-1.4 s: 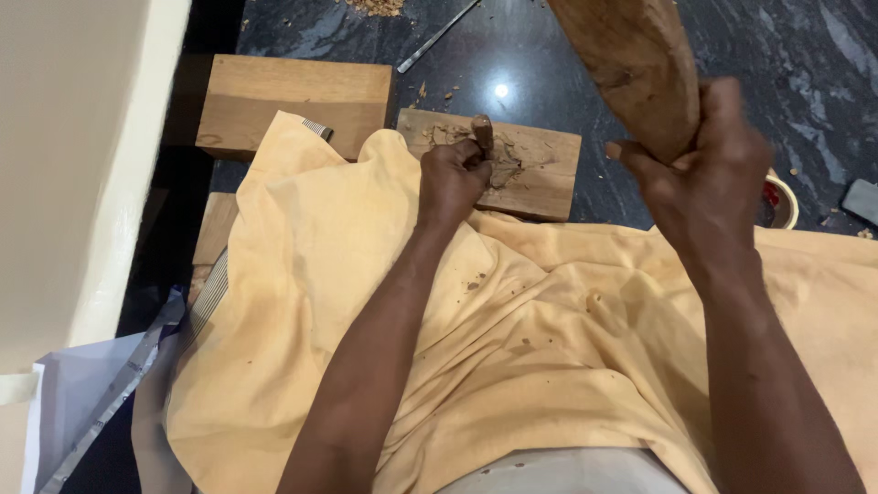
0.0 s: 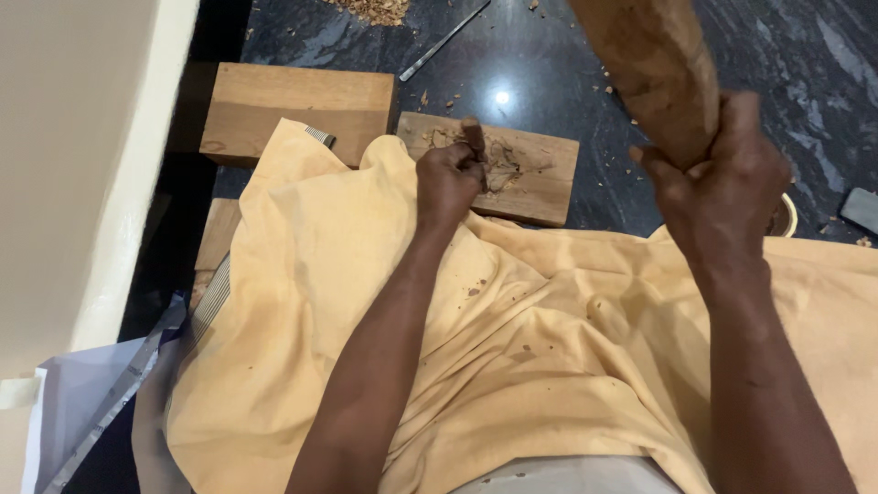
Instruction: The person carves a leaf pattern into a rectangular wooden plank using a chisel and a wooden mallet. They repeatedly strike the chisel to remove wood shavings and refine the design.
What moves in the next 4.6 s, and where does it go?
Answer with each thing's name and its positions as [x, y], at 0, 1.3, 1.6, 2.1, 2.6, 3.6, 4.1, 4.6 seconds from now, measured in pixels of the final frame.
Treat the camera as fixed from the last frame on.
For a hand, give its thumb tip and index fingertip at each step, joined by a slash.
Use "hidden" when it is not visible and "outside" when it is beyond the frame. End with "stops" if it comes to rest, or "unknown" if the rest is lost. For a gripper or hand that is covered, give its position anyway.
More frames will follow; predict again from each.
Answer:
wooden mallet: [656, 75] [597, 77] [540, 150] [527, 163] stops
small chisel with dark wooden handle: [475, 143] [404, 93] [396, 73] [389, 76] [377, 73] [369, 72] [380, 68] [379, 62]
wooden plank with leaf carving: [488, 169] [509, 137] [512, 128] [514, 136] [545, 33] [510, 133] [497, 148] [508, 142]
left hand: [478, 160]/[484, 153] [420, 96]/[419, 94] [412, 79]/[409, 75] [405, 78]/[403, 74] [391, 74]/[388, 71] [384, 70]/[383, 66] [396, 64]/[389, 60] [393, 59]/[389, 54]
right hand: [635, 152]/[697, 125] [588, 153]/[637, 140] [584, 267]/[603, 234] [577, 149]/[549, 71] [579, 52]/[577, 65] [560, 176]/[554, 87] [518, 195]/[513, 100] [484, 133]/[525, 82]

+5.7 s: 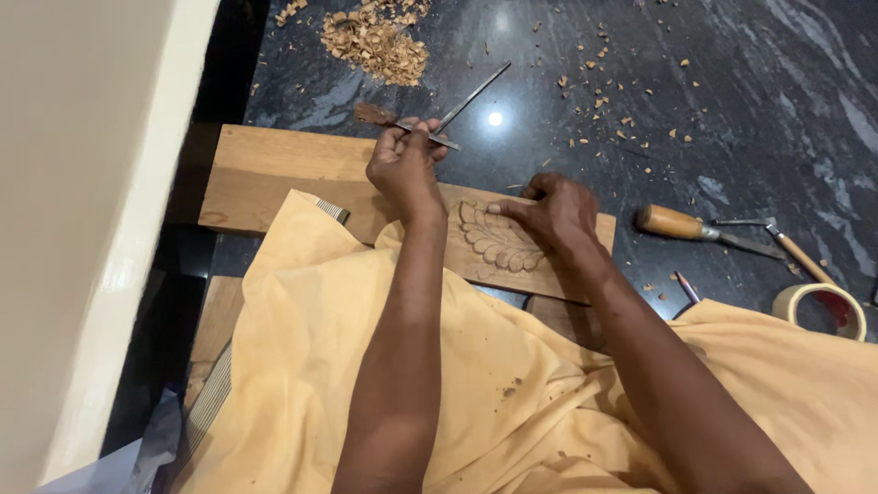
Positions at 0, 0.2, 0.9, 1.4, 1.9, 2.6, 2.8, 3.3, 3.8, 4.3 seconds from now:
small chisel with dark wooden handle: [406, 126] [405, 127] [407, 138] [390, 162] [373, 154] [367, 152] [365, 153] [380, 147] [379, 172] [385, 181]
left hand: [421, 125]/[418, 120] [423, 125]/[417, 120] [427, 139]/[418, 133] [403, 159]/[398, 156] [386, 149]/[381, 147] [378, 150]/[375, 146] [378, 150]/[375, 147] [399, 148]/[397, 144] [385, 170]/[388, 171] [394, 179]/[394, 175]
right hand: [494, 207]/[528, 203] [538, 156]/[532, 186] [541, 298]/[577, 237] [544, 290]/[569, 224] [561, 269]/[589, 226] [601, 253]/[613, 229] [579, 263]/[600, 235] [691, 265]/[700, 228] [685, 269]/[709, 225] [708, 267]/[736, 232]

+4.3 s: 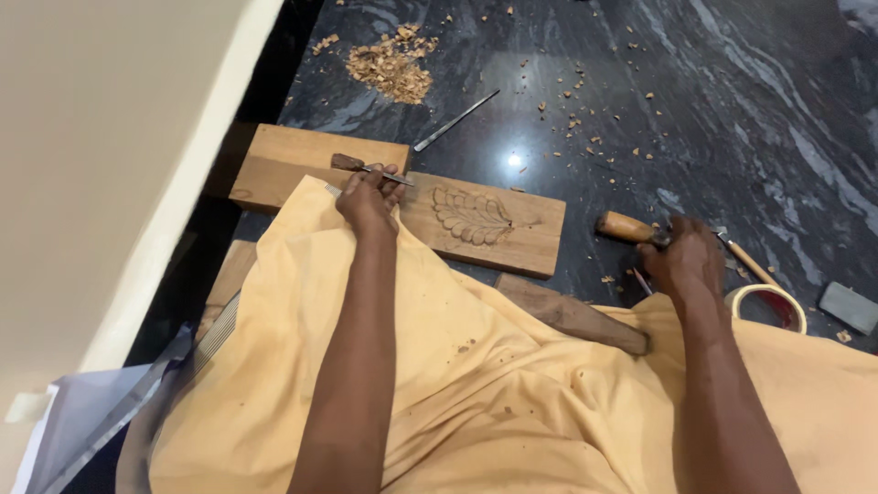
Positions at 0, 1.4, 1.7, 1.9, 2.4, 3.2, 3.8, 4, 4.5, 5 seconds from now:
small chisel with dark wooden handle: [370, 170] [373, 166] [371, 163] [366, 164] [364, 168] [359, 171] [363, 178] [361, 177] [366, 178] [421, 183]
left hand: [378, 169]/[379, 166] [389, 167]/[380, 152] [384, 164]/[379, 152] [384, 165]/[372, 152] [381, 168]/[370, 154] [380, 171]/[362, 158] [381, 178]/[365, 167] [380, 175]/[364, 165] [386, 178]/[371, 164] [440, 191]/[441, 188]
right hand: [645, 251]/[669, 222] [633, 237]/[639, 216] [639, 232]/[647, 215] [638, 234]/[647, 216] [640, 236]/[647, 220] [644, 235]/[651, 220] [613, 257]/[621, 244] [587, 276]/[592, 262] [582, 271]/[588, 260] [657, 240]/[660, 221]

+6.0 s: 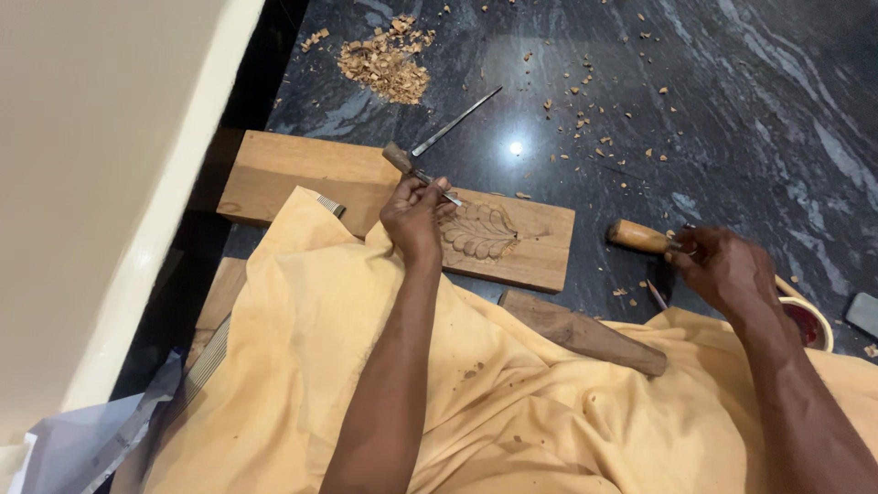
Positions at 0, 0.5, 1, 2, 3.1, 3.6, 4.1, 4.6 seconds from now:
wooden mallet: [582, 331] [582, 331] [582, 331] [582, 331] [582, 331] [579, 323] [586, 317] [663, 241]
small chisel with dark wooden handle: [418, 173] [425, 175] [456, 170] [482, 200] [459, 174] [461, 176] [460, 175] [469, 166]
left hand: [440, 178]/[436, 180] [444, 181]/[440, 178] [466, 187]/[463, 180] [493, 207]/[502, 210] [472, 181]/[472, 175] [474, 184]/[475, 177] [472, 184]/[473, 179] [479, 181]/[481, 177]
right hand: [673, 257]/[680, 241] [668, 256]/[676, 241] [669, 250]/[677, 236] [511, 243]/[509, 228] [664, 266]/[677, 238] [615, 347]/[598, 297] [605, 344]/[612, 309] [636, 286]/[656, 258]

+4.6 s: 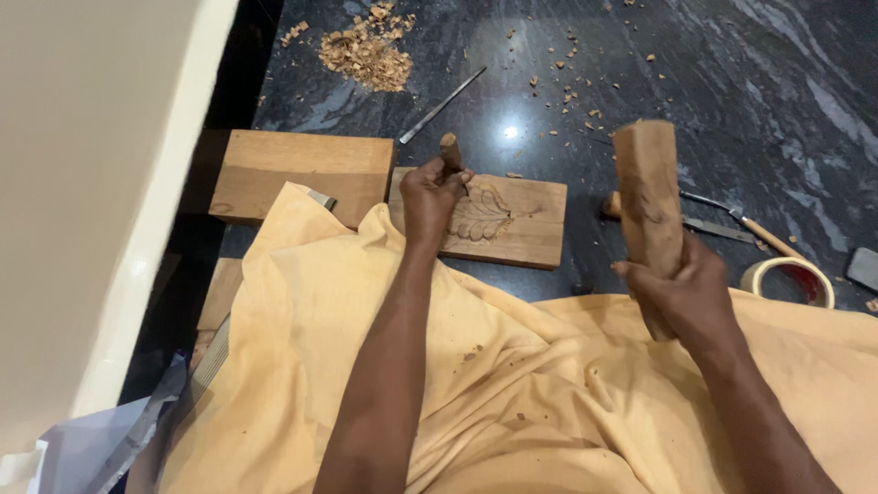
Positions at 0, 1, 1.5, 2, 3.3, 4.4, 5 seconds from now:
wooden mallet: [652, 220] [587, 81] [501, 129] [591, 59] [534, 75] [576, 65] [504, 106]
small chisel with dark wooden handle: [453, 159] [458, 153] [467, 164] [463, 159] [464, 161] [460, 156] [483, 166]
left hand: [465, 174]/[466, 169] [467, 176]/[471, 175] [469, 181]/[472, 174] [470, 184]/[472, 182] [473, 184]/[475, 181] [472, 183]/[472, 177] [478, 188]/[479, 185]
right hand: [627, 267]/[646, 237] [575, 143]/[608, 72] [551, 162]/[531, 97] [567, 112]/[602, 27] [575, 143]/[578, 40] [591, 122]/[611, 22] [564, 141]/[532, 73]

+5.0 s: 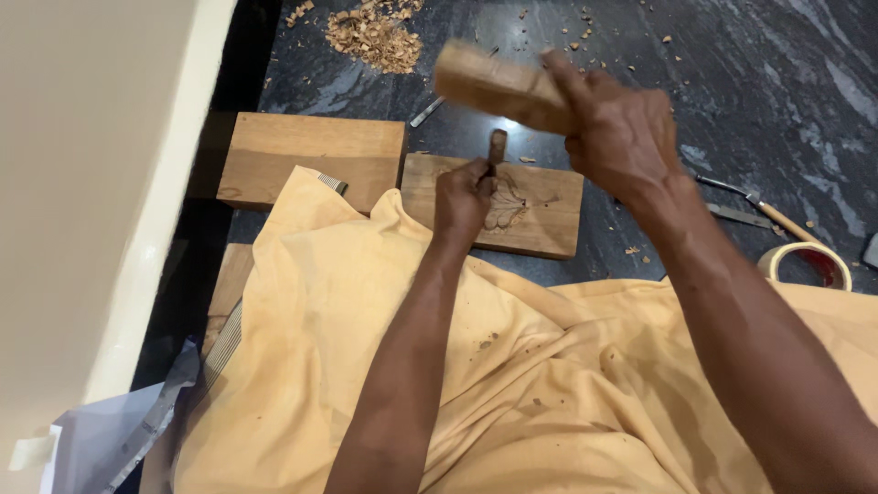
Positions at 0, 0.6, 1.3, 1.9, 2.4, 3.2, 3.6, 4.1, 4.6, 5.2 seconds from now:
wooden mallet: [519, 93] [589, 47] [592, 51] [578, 61] [624, 51] [599, 63] [604, 58] [592, 66] [527, 135] [603, 61]
small chisel with dark wooden handle: [495, 155] [479, 150] [467, 152] [462, 154] [470, 153] [465, 151] [492, 154] [472, 154] [502, 171] [489, 159]
right hand: [580, 129]/[550, 58] [584, 112]/[617, 0] [611, 111]/[632, 3] [601, 131]/[623, 15] [621, 95]/[643, 17] [624, 134]/[651, 20] [607, 123]/[628, 29] [622, 135]/[645, 20] [595, 159]/[558, 91] [605, 116]/[629, 28]

